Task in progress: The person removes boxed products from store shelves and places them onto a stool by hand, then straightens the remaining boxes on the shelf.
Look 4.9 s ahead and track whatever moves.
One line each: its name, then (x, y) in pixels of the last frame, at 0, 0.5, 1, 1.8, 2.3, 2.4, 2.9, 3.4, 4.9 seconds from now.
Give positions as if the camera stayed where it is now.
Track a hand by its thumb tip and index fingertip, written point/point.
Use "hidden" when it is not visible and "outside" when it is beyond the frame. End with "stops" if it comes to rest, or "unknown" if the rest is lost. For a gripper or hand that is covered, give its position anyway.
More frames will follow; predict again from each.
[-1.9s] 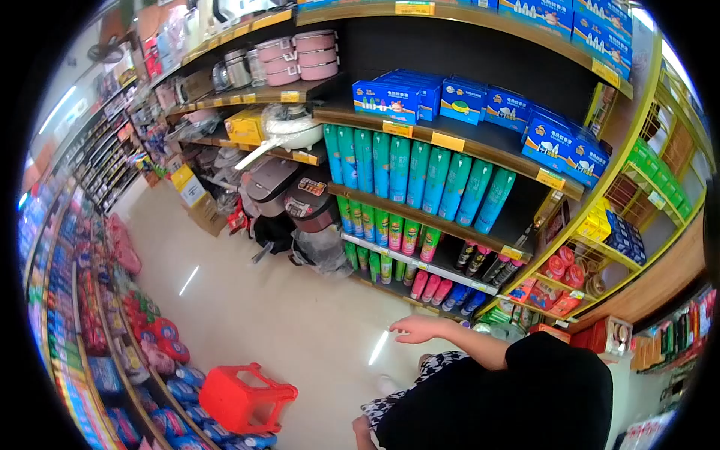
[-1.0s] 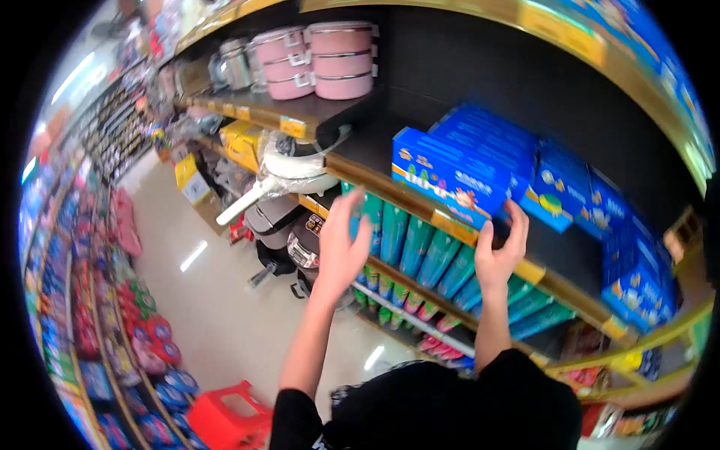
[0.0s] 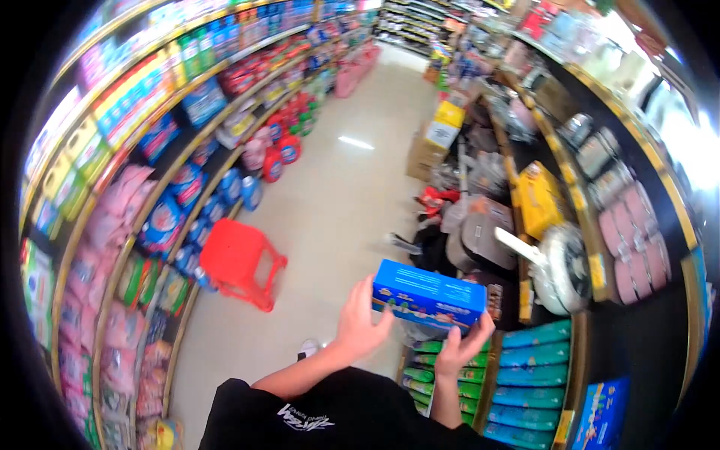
blue mosquito repellent box: (429, 297) (260, 270) (232, 245) (216, 241) (215, 231) stops
left hand: (386, 308)/(373, 274) (232, 285)/(223, 279) (204, 254)/(205, 257) (201, 259)/(196, 256) (198, 241)/(196, 239) (197, 239)/(195, 238) (204, 276)/(204, 282) (238, 275)/(238, 279) (473, 367)/(474, 372)
right hand: (455, 328)/(482, 310) (290, 268)/(294, 260) (256, 230)/(261, 230) (228, 223)/(231, 220) (219, 217)/(224, 216) (216, 214)/(223, 217) (236, 256)/(240, 258) (290, 316)/(290, 319) outside

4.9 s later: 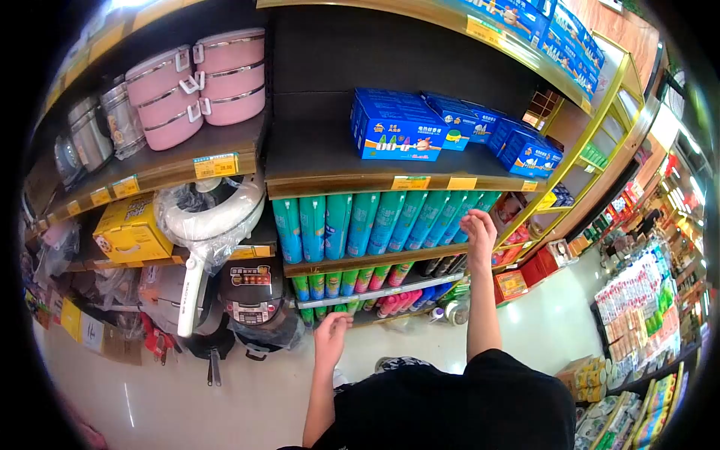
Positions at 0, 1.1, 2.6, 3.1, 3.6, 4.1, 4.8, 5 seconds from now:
blue mosquito repellent box: (402, 138) (403, 141) outside outside outside outside outside outside
left hand: (344, 320)/(348, 315) (395, 157)/(372, 127) outside outside outside outside outside outside
right hand: (476, 216)/(472, 212) (443, 141)/(451, 133) outside outside outside outside outside outside

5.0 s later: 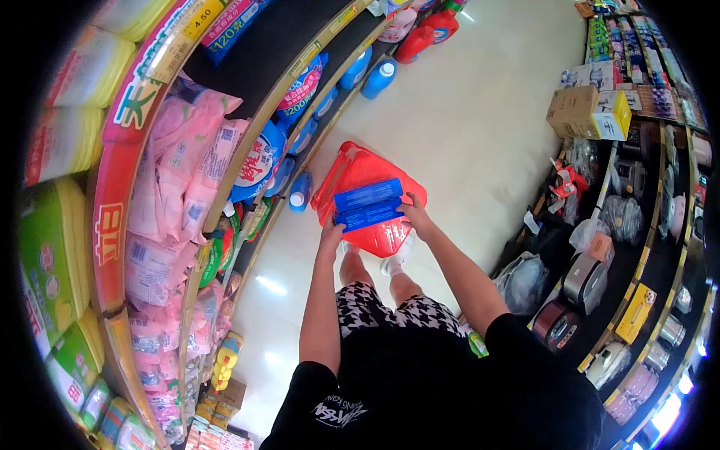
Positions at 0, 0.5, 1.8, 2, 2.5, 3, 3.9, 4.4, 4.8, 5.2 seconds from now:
blue mosquito repellent box: (369, 214) (372, 205) (373, 190) stops
left hand: (346, 224)/(335, 207) (356, 219)/(339, 203) (328, 213)/(326, 208) (325, 238)/(325, 235) (417, 306)/(416, 301) (480, 359)/(475, 354) (545, 380)/(541, 379) (562, 403)/(560, 403) (569, 446)/(569, 446) (568, 447)/(574, 445)
right hand: (397, 207)/(407, 193) (396, 203)/(401, 186) (422, 225)/(426, 215) (423, 260)/(424, 252) (465, 329)/(463, 322) (432, 405)/(431, 402) (472, 414)/(472, 411) outside outside outside

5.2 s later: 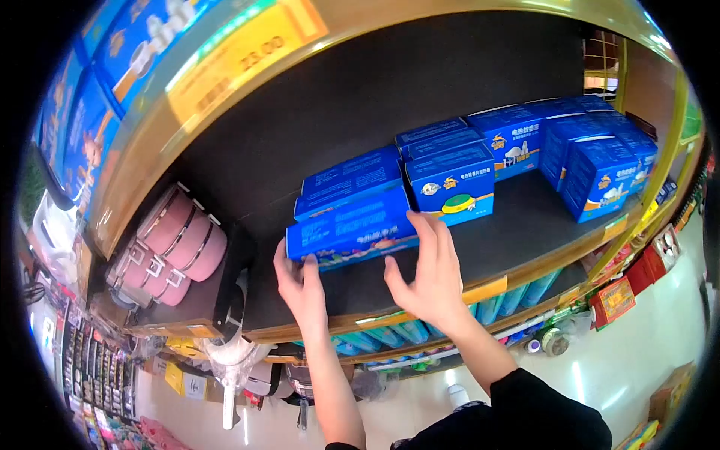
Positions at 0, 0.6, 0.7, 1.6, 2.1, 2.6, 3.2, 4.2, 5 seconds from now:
blue mosquito repellent box: (352, 233) (343, 392) outside hidden hidden hidden hidden hidden hidden
left hand: (310, 257)/(289, 237) outside outside unknown
right hand: (397, 260)/(415, 214) (418, 418)/(441, 366) outside outside outside outside outside outside outside

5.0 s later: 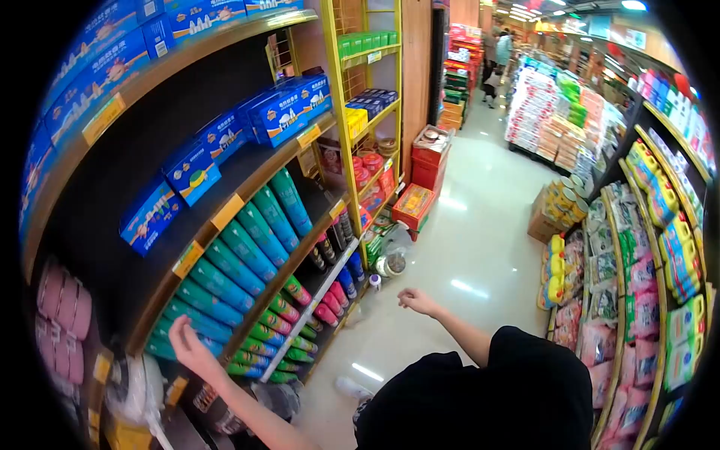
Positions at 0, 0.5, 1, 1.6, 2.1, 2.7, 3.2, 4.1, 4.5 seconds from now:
blue mosquito repellent box: (152, 218) (152, 218) (160, 217) (158, 217) (153, 219) (151, 222) (131, 261) (247, 448) outside
left hand: (185, 326)/(185, 318) (138, 243)/(127, 230) (146, 239)/(132, 228) (150, 239)/(141, 232) (149, 239)/(144, 234) (142, 244)/(142, 240) (137, 270)/(118, 265) outside outside
right hand: (401, 298)/(398, 298) (200, 246)/(193, 238) (181, 218)/(181, 192) (177, 233)/(171, 204) (170, 236)/(165, 200) (167, 219)/(172, 187) (161, 211)/(166, 202) (254, 414)/(217, 389) outside

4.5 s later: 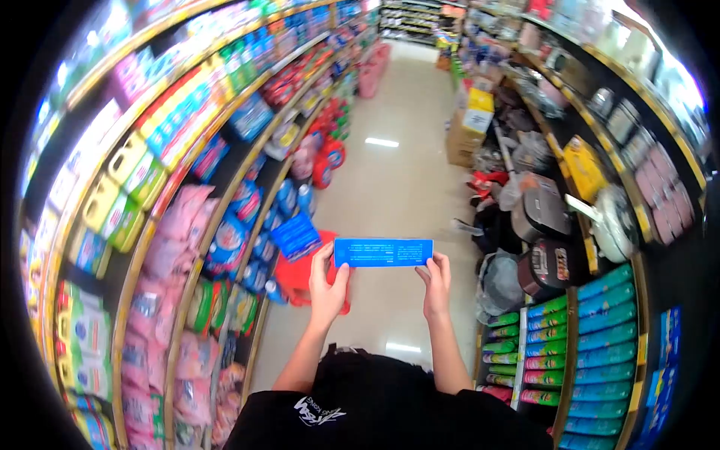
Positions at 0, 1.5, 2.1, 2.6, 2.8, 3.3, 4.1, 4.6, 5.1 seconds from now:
blue mosquito repellent box: (384, 252) (307, 256) (306, 256) (306, 256) (306, 256) hidden hidden hidden hidden
left hand: (344, 266)/(334, 246) (293, 254)/(286, 254) (285, 263)/(276, 266) (403, 380)/(401, 380) (470, 393)/(466, 393) (483, 384)/(477, 385) (677, 358)/(680, 361) (670, 352)/(680, 345) (675, 322)/(686, 316)
right hand: (430, 261)/(428, 254) (320, 236)/(327, 237) (320, 235)/(324, 235) (339, 282)/(340, 286) (343, 336)/(344, 337) (422, 410)/(424, 408) outside (624, 436)/(628, 433) unknown

